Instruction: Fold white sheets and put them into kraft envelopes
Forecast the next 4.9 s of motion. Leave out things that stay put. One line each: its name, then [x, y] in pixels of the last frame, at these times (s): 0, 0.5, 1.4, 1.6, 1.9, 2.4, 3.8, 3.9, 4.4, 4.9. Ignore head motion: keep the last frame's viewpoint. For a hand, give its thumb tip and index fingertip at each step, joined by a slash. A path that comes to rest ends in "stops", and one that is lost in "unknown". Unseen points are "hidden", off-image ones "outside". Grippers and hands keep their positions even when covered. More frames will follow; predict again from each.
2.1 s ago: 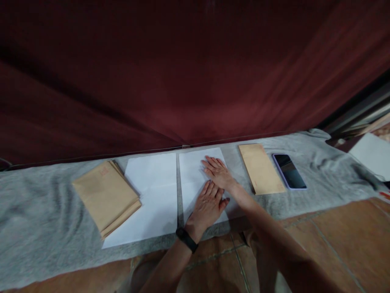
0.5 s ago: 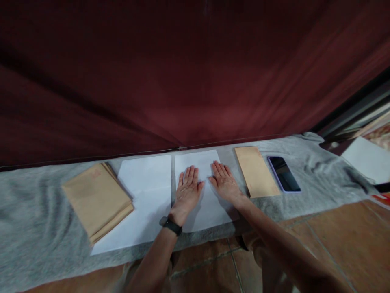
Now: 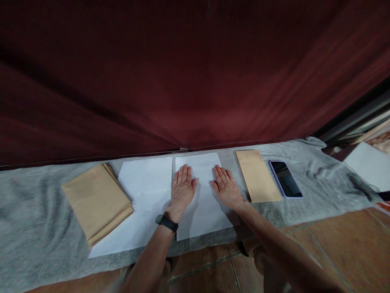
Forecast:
left hand: [195, 180]/[190, 168] [204, 183]/[203, 172] [203, 183]/[203, 172] [202, 183]/[203, 171] [205, 184]/[205, 172] [205, 183]/[203, 170] [213, 217]/[215, 200] [215, 221]/[217, 203] [217, 204]/[216, 188] [215, 177]/[213, 165]
right hand: [212, 183]/[214, 169] [213, 184]/[214, 170] [197, 226]/[197, 205] [194, 237]/[193, 213] [192, 242]/[186, 224] [194, 241]/[185, 222] [216, 190]/[211, 194] [217, 188]/[212, 192] [224, 181]/[219, 182] [224, 180]/[220, 182]

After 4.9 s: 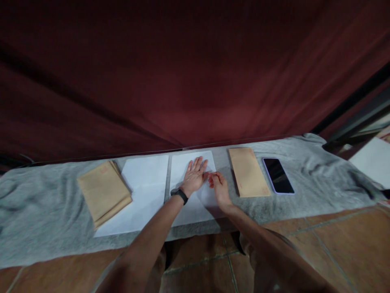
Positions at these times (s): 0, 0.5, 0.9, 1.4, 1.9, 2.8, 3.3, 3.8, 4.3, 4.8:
left hand: [207, 173]/[207, 162] [211, 166]/[209, 155] [214, 179]/[217, 167] [219, 212]/[221, 194] [208, 224]/[213, 205] [186, 221]/[200, 206] [185, 227]/[197, 209] [191, 188]/[192, 173] [191, 174]/[188, 163] [187, 174]/[184, 163]
right hand: [212, 175]/[209, 178] [215, 173]/[211, 177] [218, 171]/[214, 173] [217, 174]/[212, 176] [209, 186]/[204, 182] [208, 191]/[201, 181] [207, 190]/[202, 180] [196, 189]/[192, 177] [200, 173]/[201, 163] [208, 169]/[210, 159]

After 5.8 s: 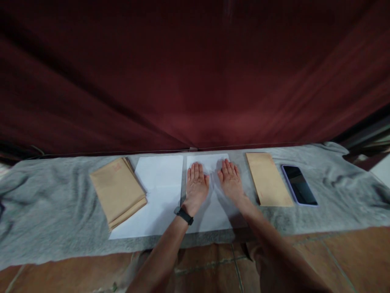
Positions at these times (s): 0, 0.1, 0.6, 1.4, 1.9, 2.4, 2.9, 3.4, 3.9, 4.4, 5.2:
left hand: [206, 177]/[201, 166] [210, 185]/[208, 171] [213, 202]/[210, 186] [227, 230]/[227, 207] [220, 231]/[226, 213] [209, 222]/[218, 213] [203, 219]/[211, 212] [197, 211]/[195, 215] [196, 198]/[193, 202] [196, 196]/[190, 202] [194, 201]/[190, 207]
right hand: [218, 174]/[221, 164] [215, 182]/[216, 170] [219, 196]/[218, 181] [229, 191]/[228, 178] [230, 192]/[228, 179] [238, 196]/[230, 184] [238, 216]/[228, 211] [241, 208]/[245, 216] [235, 193]/[240, 201] [234, 189]/[237, 194] [236, 189]/[236, 196]

